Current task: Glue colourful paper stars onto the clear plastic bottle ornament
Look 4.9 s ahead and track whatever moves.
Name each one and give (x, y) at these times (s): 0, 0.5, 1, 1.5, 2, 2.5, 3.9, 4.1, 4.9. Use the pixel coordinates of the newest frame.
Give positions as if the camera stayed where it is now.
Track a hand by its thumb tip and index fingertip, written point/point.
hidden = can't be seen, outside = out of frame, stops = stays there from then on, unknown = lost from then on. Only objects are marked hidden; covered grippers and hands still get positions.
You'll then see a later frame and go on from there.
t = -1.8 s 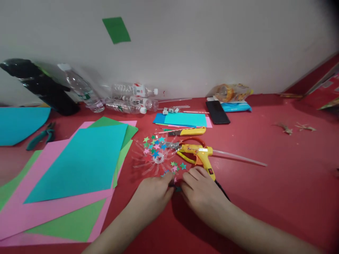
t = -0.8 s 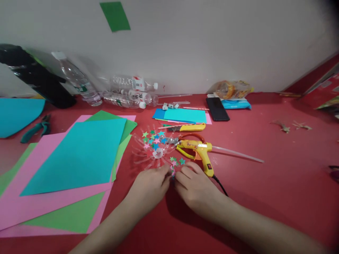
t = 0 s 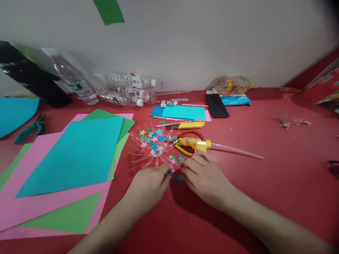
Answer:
yellow hot glue gun: (199, 145) (199, 145) (199, 145) (199, 145) (199, 145) (198, 145) hidden (213, 176) (213, 177)
pink paper star: hidden hidden hidden (182, 175) (180, 171) (169, 170) (163, 164) stops
left hand: (166, 174)/(170, 173) (166, 173)/(170, 165) (169, 174)/(172, 175) (183, 178)/(181, 186) (179, 174)/(176, 189) (165, 170)/(164, 182) (160, 166)/(160, 182) stops
right hand: (184, 172)/(184, 174) (177, 167)/(176, 164) (180, 165)/(180, 168) (188, 171)/(189, 178) (187, 183)/(181, 179) (200, 152)/(209, 159) unknown

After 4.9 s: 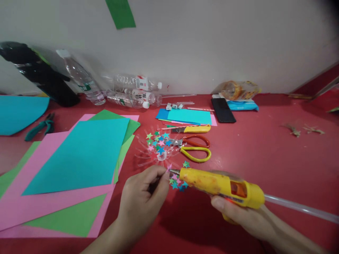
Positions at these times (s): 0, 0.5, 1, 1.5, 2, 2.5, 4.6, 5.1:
yellow hot glue gun: (226, 187) (226, 187) (226, 190) (220, 144) (209, 148) (209, 145) stops
pink paper star: (169, 168) (170, 167) (171, 169) (172, 172) (172, 169) (174, 179) (171, 159) (171, 159)
left hand: (165, 173)/(166, 188) (165, 172)/(166, 188) (166, 178)/(170, 183) (168, 174)/(170, 186) (169, 171)/(170, 181) (170, 178)/(169, 193) unknown
right hand: (209, 199)/(215, 202) (209, 198)/(207, 195) (208, 198)/(200, 191) (214, 151)/(213, 157) (206, 154)/(217, 165) (179, 180)/(177, 182) (178, 157)/(177, 161) (176, 155)/(174, 157)

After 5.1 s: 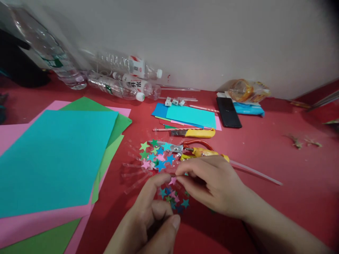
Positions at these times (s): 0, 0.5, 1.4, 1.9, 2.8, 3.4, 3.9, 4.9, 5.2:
pink paper star: (173, 181) (170, 178) (169, 184) (169, 183) (168, 184) (167, 186) (166, 182) (169, 185) (169, 185)
right hand: (180, 176)/(178, 178) (174, 178)/(170, 173) (172, 180)/(173, 183) (173, 182)/(172, 183) (172, 184)/(168, 181) (178, 189)/(172, 184) (173, 187)/(174, 187) (186, 183)/(177, 174) (187, 179)/(184, 181)

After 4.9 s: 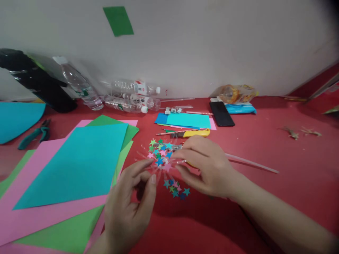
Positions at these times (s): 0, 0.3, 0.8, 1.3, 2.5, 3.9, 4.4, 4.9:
dark green paper star: hidden hidden hidden hidden hidden hidden (194, 197) (197, 205)
left hand: (151, 175)/(153, 161) (158, 172)/(149, 150) (153, 164)/(149, 144) (151, 166)/(153, 149) (173, 207)/(181, 213) (195, 207)/(199, 203) (198, 198)/(195, 221) (194, 204)/(189, 225)
right hand: (179, 164)/(173, 159) (181, 164)/(180, 167) (175, 177)/(181, 183) (174, 185)/(180, 191) (199, 164)/(199, 167) (207, 179)/(209, 186) (209, 215)/(199, 212) (201, 194)/(203, 202)

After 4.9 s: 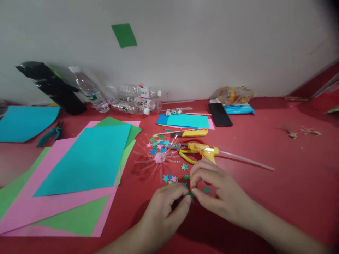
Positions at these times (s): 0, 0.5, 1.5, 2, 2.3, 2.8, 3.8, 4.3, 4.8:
yellow hot glue gun: (207, 151) (208, 151) (216, 172) (211, 173) (212, 173) (212, 173) (232, 150) (209, 148) (204, 147)
dark green paper star: (191, 194) (181, 182) (162, 164) (162, 164) (162, 163) (162, 164) (162, 164) (170, 171) (171, 173)
left hand: (188, 194)/(184, 211) (183, 185)/(180, 191) (158, 166)/(163, 175) (159, 167)/(165, 174) (159, 167)/(165, 174) (159, 167)/(165, 173) (157, 167)/(161, 175) (166, 171)/(167, 178) (169, 172)/(168, 183)
right hand: (195, 185)/(196, 191) (206, 156)/(221, 167) (205, 184)/(198, 183) (201, 184)/(194, 183) (201, 184)/(197, 187) (201, 184)/(192, 180) (216, 159)/(211, 162) (203, 153)/(215, 165) (182, 179)/(178, 183)

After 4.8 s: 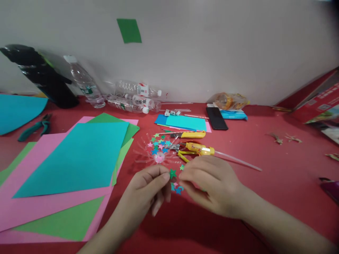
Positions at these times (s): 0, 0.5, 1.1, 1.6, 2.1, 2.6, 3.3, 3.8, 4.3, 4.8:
dark green paper star: (173, 174) (173, 177) (174, 163) hidden hidden hidden (171, 173) (168, 170) stops
left hand: (172, 172)/(169, 184) (172, 175)/(172, 184) (169, 185)/(170, 172) (166, 189)/(163, 162) (167, 188)/(163, 165) (163, 176)/(164, 165) (161, 175)/(164, 168) (160, 179)/(166, 170) (161, 179)/(167, 170) (162, 177)/(166, 172)
right hand: (186, 180)/(182, 184) (180, 175)/(176, 177) (179, 162)/(178, 166) (178, 167)/(176, 170) (178, 172)/(178, 175) (177, 174)/(178, 177) (175, 173)/(175, 176) (173, 172)/(171, 176) (173, 171)/(170, 175) (172, 170)/(171, 173)

